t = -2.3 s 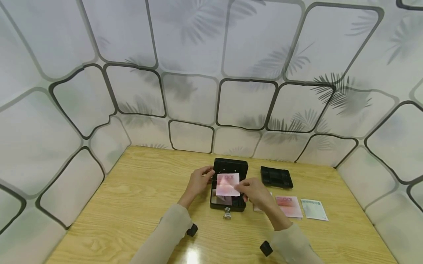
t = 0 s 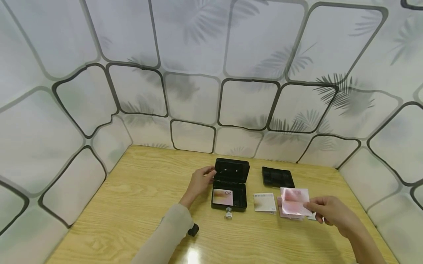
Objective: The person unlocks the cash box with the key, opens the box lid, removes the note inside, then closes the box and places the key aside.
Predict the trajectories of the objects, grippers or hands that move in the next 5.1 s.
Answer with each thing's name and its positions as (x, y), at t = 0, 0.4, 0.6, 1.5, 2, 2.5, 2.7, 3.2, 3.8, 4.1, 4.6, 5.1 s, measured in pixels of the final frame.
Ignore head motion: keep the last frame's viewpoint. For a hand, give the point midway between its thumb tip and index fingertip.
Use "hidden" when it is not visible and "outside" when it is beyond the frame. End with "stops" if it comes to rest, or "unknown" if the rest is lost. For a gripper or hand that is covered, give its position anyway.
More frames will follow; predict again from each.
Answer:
pink 100 banknote: (295, 202) (295, 212) (291, 218) (271, 231) (270, 231) stops
right hand: (307, 209) (308, 217) (303, 222) (282, 234) (279, 236) (281, 230) (281, 219) (268, 202) (244, 194) (238, 194) (234, 196) (232, 195)

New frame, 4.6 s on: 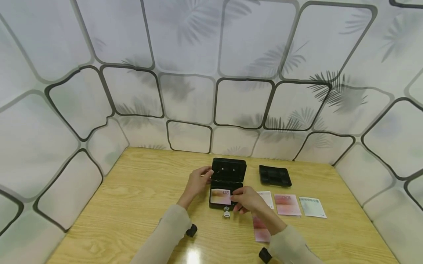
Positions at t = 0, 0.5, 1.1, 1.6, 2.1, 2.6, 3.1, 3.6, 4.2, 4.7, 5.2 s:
orange-pink 20 banknote: (220, 197) (220, 196) (219, 195) (219, 194) (219, 194) (222, 189) (224, 187) (232, 183) (248, 182) (266, 186) (285, 193)
right hand: (231, 195) (229, 195) (227, 193) (225, 197) (225, 196) (228, 191) (230, 189) (238, 185) (254, 185) (272, 189) (293, 196)

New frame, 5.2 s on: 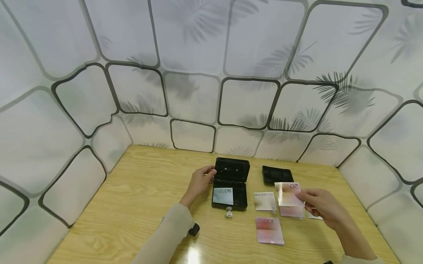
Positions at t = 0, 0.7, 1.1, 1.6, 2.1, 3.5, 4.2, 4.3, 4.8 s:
orange-pink 20 banknote: (289, 194) (310, 208) (305, 222) (299, 232) (299, 233) (303, 233) stops
right hand: (297, 197) (315, 211) (310, 224) (306, 234) (305, 233) (300, 207) (283, 195) (280, 194) (262, 191)

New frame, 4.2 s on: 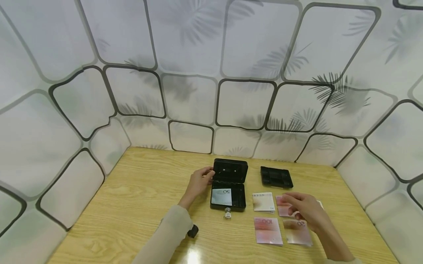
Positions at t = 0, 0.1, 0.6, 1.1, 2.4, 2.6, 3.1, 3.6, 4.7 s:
blue-green 50 banknote: (221, 197) (221, 197) (221, 197) (221, 197) (221, 196) (221, 195) (221, 194) (221, 193) (228, 185)
right hand: (281, 195) (278, 194) (260, 191) (244, 191) (228, 195) (228, 193) (224, 195) (225, 196) (234, 188)

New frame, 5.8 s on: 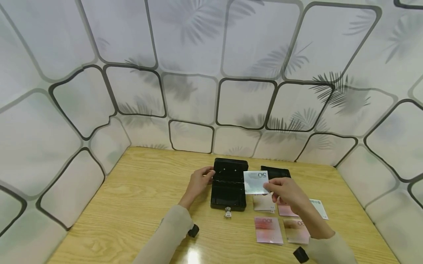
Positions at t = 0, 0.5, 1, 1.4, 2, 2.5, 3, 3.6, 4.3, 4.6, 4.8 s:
blue-green 50 banknote: (256, 183) (269, 184) (288, 188) (306, 192) (331, 201) (340, 214) (327, 227) (328, 229) (342, 238) stops
right hand: (263, 187) (276, 190) (295, 195) (313, 198) (338, 211) (347, 222) (333, 233) (331, 237) (332, 237) (335, 232) (336, 220)

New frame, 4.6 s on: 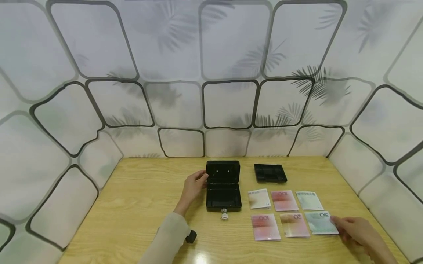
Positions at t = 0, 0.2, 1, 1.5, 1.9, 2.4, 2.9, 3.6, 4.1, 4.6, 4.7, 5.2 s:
black plastic coin tray: (270, 173) (270, 173) (270, 173) (270, 173) (271, 173) (270, 173) (272, 173) (273, 168) (270, 169) (259, 179) (257, 182) (243, 189)
right hand: (331, 222) (331, 210) (293, 176) (287, 173) (282, 171) (279, 174) (280, 174) (282, 171) (279, 172) (270, 180) (267, 183) (253, 189)

